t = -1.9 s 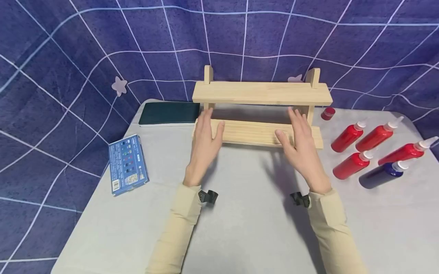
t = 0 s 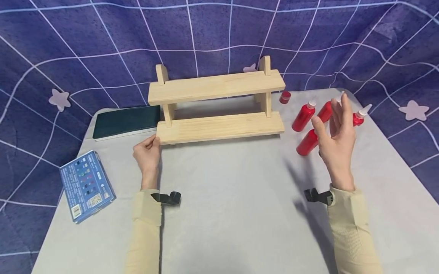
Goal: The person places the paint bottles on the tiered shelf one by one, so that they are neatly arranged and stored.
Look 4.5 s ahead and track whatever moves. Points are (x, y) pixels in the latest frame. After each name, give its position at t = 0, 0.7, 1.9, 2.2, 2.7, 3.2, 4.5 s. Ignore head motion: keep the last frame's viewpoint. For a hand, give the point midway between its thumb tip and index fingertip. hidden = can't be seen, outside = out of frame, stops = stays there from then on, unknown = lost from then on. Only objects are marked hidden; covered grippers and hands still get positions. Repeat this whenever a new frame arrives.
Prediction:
red paint bottle: (308, 142) (308, 142) (312, 137) (310, 127) (296, 116) (282, 112) (278, 111)
right hand: (323, 107) (319, 120) (303, 134) (301, 124) (287, 112) (273, 107) (297, 101)

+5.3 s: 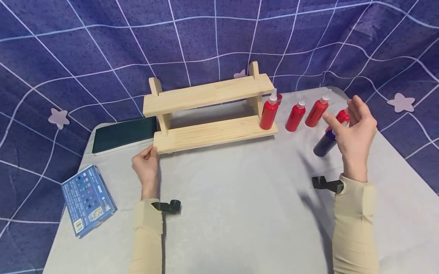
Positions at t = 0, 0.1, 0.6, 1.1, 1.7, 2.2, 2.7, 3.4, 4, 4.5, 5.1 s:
dark blue paint bottle: (325, 143) (325, 143) (325, 143) (329, 141) (325, 134) (310, 122) (277, 115) (249, 120) (243, 118) stops
right hand: (334, 104) (334, 108) (323, 129) (317, 143) (311, 135) (298, 120) (267, 117) (241, 121) (236, 120) (234, 117) (255, 104)

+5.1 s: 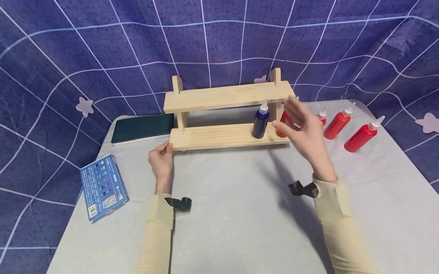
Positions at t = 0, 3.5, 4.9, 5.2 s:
red paint bottle: (361, 137) (330, 107) (241, 123) (240, 125)
right hand: (276, 110) (316, 105) (234, 121) (233, 122)

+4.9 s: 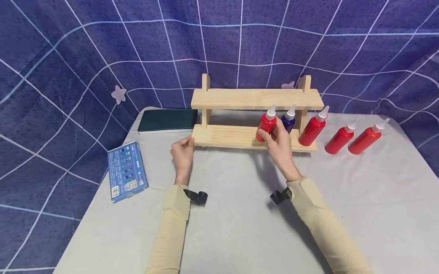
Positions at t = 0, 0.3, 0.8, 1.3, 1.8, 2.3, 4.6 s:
red paint bottle: (340, 140) (340, 140) (340, 140) (340, 140) (340, 140) (340, 140) (346, 111)
right hand: (258, 123) (257, 124) (256, 125) (259, 117) (300, 105) (371, 105) (330, 111)

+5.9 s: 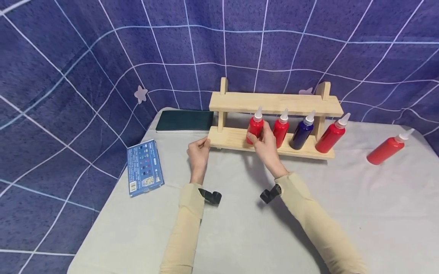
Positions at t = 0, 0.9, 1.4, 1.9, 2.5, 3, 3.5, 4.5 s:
right hand: (247, 127) (251, 117) (304, 104) (391, 104) (398, 134) (380, 143) unknown

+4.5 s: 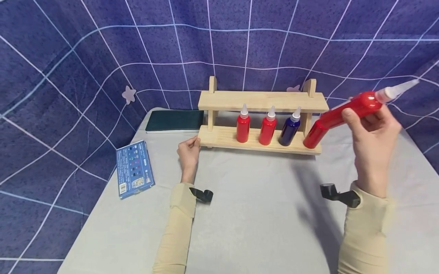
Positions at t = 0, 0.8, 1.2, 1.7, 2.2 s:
red paint bottle: hidden (264, 125) (232, 128) (217, 126) (216, 126)

